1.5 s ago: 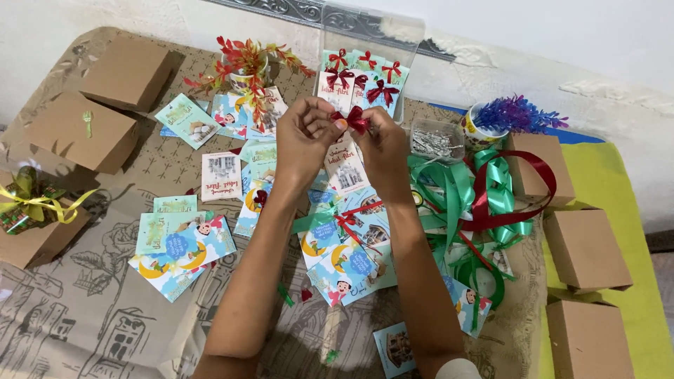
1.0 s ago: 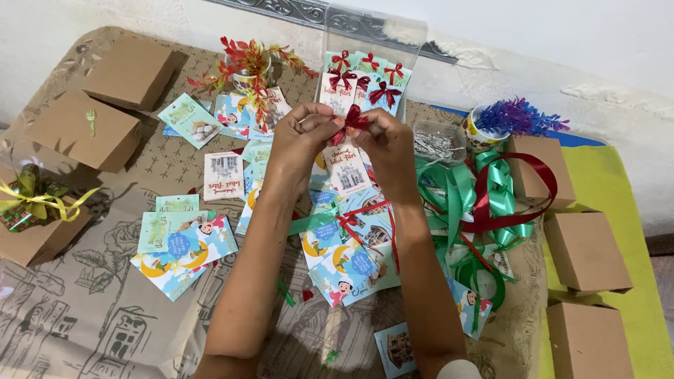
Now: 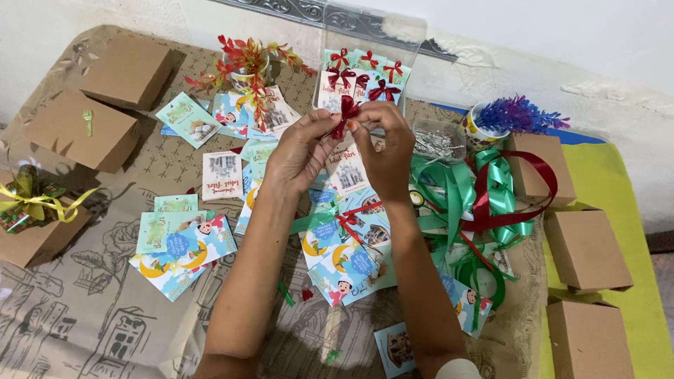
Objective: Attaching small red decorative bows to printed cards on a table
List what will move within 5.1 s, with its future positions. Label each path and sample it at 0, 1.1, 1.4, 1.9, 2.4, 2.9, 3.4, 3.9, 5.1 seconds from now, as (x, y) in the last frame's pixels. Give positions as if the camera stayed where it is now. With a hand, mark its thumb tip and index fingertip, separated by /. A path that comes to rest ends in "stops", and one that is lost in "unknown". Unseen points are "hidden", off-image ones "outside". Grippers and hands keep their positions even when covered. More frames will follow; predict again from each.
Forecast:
dark red ribbon bow: (347, 114) (348, 120) (352, 121) (351, 118) (393, 108) (371, 117) stops
white card with mosque print: (345, 168) (345, 168) (345, 168) (345, 168) (345, 168) (349, 161) (366, 148) (376, 131) (371, 140)
left hand: (337, 119)/(330, 115) (337, 124)/(328, 119) (343, 127)/(332, 122) (341, 113)/(330, 109) (338, 162)/(324, 145) (322, 157)/(318, 137) (341, 132)/(336, 127) (355, 139)/(345, 125) (353, 136)/(339, 123)
right hand: (354, 117)/(355, 120) (354, 123)/(353, 123) (355, 123)/(354, 120) (357, 118)/(357, 118) (388, 109)/(387, 106) (369, 119)/(367, 112) (373, 117)/(370, 111) (377, 118)/(375, 112) (371, 121)/(365, 118)

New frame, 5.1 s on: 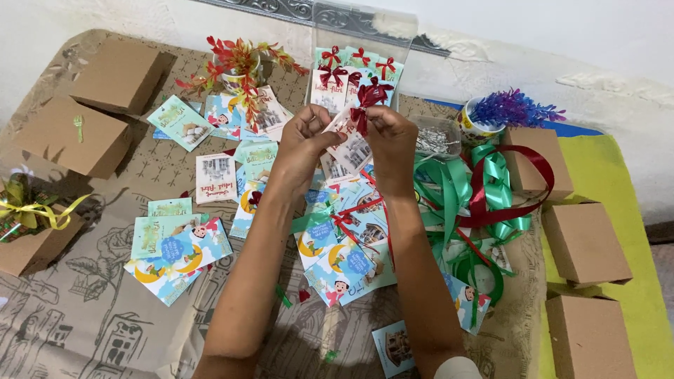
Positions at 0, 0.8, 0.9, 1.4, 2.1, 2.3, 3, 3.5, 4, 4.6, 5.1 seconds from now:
dark red ribbon bow: (360, 117) (365, 118) (364, 118) (362, 114) (353, 116) (352, 115) (354, 115) (345, 114) (346, 122) (354, 125) (358, 122)
white card with mosque print: (348, 141) (347, 130) (346, 130) (333, 121) (316, 111) (312, 112) (322, 111) (307, 120) (299, 133) hidden (312, 147)
left hand: (345, 135)/(331, 122) (340, 141)/(340, 120) (343, 139)/(340, 120) (342, 128)/(334, 118) (333, 124)/(334, 111) (332, 124)/(334, 110) (342, 127)/(340, 111) (335, 116)/(328, 107) (344, 120)/(338, 109) (342, 116)/(341, 107) (339, 121)/(347, 105)
right hand: (363, 119)/(357, 116) (361, 119)/(358, 113) (359, 118)/(357, 111) (361, 116)/(359, 108) (352, 114)/(349, 111) (351, 115)/(351, 112) (351, 114)/(352, 116) (379, 107)/(346, 129) (355, 115)/(347, 111) (356, 123)/(353, 109) (361, 114)/(367, 100)

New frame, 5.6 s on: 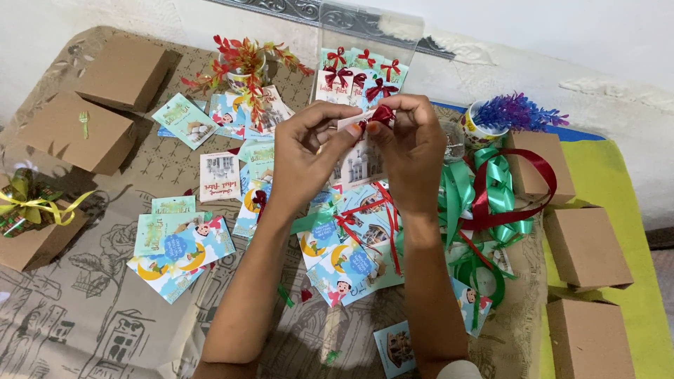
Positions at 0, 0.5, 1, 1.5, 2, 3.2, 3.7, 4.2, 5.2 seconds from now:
dark red ribbon bow: (374, 119) (366, 120) (371, 121) (366, 123) (363, 126) (356, 124) (352, 116) (357, 119) (342, 111)
white card with mosque print: (360, 151) (359, 154) (360, 155) (360, 156) (364, 162) (356, 164) (358, 157) (362, 164) (353, 151)
left hand: (357, 129)/(360, 110) (356, 126)/(350, 109) (360, 130)/(353, 113) (361, 134)/(355, 118) (357, 126)/(352, 106) (343, 131)/(339, 116) (344, 125)/(339, 110) (346, 130)/(341, 116) (336, 118)/(334, 107)
right hand: (371, 120)/(382, 105) (375, 122)/(376, 103) (374, 124)/(378, 107) (370, 124)/(379, 112) (371, 133)/(375, 105) (348, 146)/(355, 125) (362, 124)/(365, 120) (355, 132)/(356, 130) (345, 136)/(352, 129)

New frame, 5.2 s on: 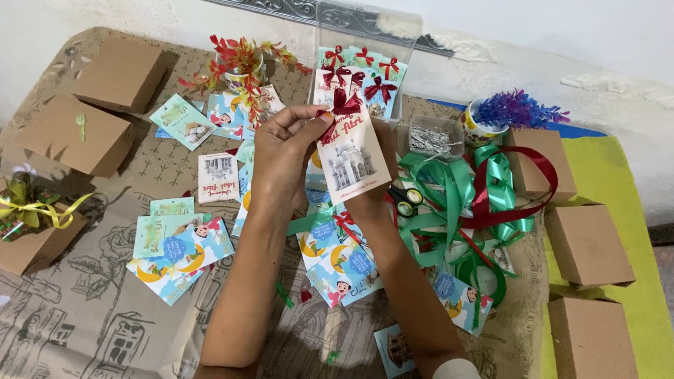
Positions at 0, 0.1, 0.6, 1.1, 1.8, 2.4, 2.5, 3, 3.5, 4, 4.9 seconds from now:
dark red ribbon bow: (338, 111) (339, 110) (352, 115) (334, 109) (336, 112) (350, 118) (352, 119) (353, 118) (374, 125) (370, 126) (365, 114)
white card with mosque print: (351, 152) (353, 151) (358, 161) (348, 151) (348, 152) (351, 159) (351, 160) (354, 155) (365, 160) (368, 157) (358, 148)
left hand: (333, 118)/(331, 107) (331, 121)/(329, 110) (345, 121)/(336, 110) (325, 117)/(322, 109) (331, 116)/(324, 108) (340, 122)/(323, 109) (339, 123)/(323, 112) (341, 118)/(317, 112) (364, 131)/(350, 115) (359, 137)/(350, 114) (354, 130)/(347, 117)
right hand: (341, 136)/(349, 129) (332, 140)/(354, 132) (374, 124)/(353, 127) (350, 121)/(352, 119) (368, 112)/(355, 116) (360, 131)/(343, 127) (356, 129)/(335, 127) (412, 104)/(371, 98) (368, 127)/(364, 118) (375, 117)/(370, 112) (379, 116)/(375, 100)

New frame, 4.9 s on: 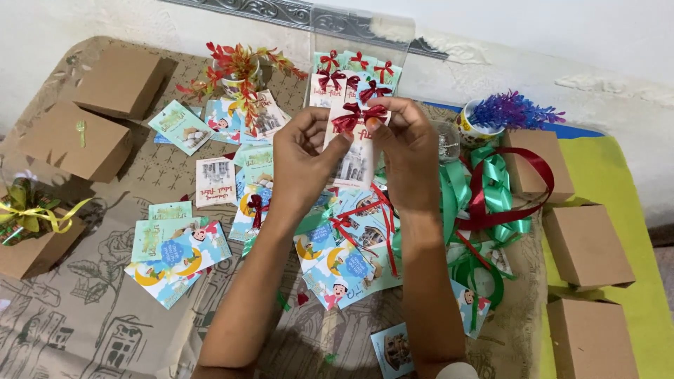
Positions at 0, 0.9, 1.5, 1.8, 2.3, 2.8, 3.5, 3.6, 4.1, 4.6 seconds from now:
dark red ribbon bow: (358, 116) (332, 109) (420, 77) (379, 73) (338, 83) (331, 80) stops
white card with mosque print: (352, 149) (330, 140) (403, 93) (370, 89) (332, 103) (327, 101) stops
left hand: (348, 132)/(341, 119) (337, 119)/(333, 103) (312, 129)/(310, 114) (322, 135)/(321, 126) (330, 153)/(332, 149) (330, 157)/(333, 154) (323, 155)/(326, 152) stops
right hand: (372, 118)/(369, 102) (349, 135)/(351, 131) (424, 110)/(429, 113) (395, 94)/(392, 99) (356, 106)/(354, 107) (403, 98)/(404, 103) (430, 134)/(425, 132) (436, 133)/(428, 132) (435, 132)/(427, 126) (416, 141)/(415, 140)

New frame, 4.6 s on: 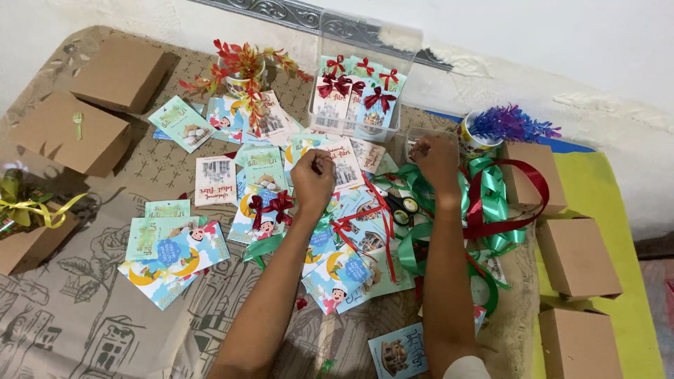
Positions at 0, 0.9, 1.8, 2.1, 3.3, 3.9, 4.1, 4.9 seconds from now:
white card with mosque print: (343, 164) (343, 164) (343, 164) (348, 171) (325, 161) (344, 157) (347, 155) (335, 148)
left hand: (325, 161)/(330, 158) (327, 161)/(331, 158) (335, 167)/(337, 149) (330, 161)/(336, 154) (310, 150)/(302, 138) (343, 159)/(334, 140) (342, 158)/(333, 142) (327, 146)/(323, 147)
right hand: (416, 151)/(415, 150) (443, 129)/(439, 128) (422, 150)/(427, 145) (427, 146)/(424, 149) (427, 123)/(419, 131) (344, 147)/(346, 153) (350, 146)/(348, 144) (347, 148)/(341, 144)

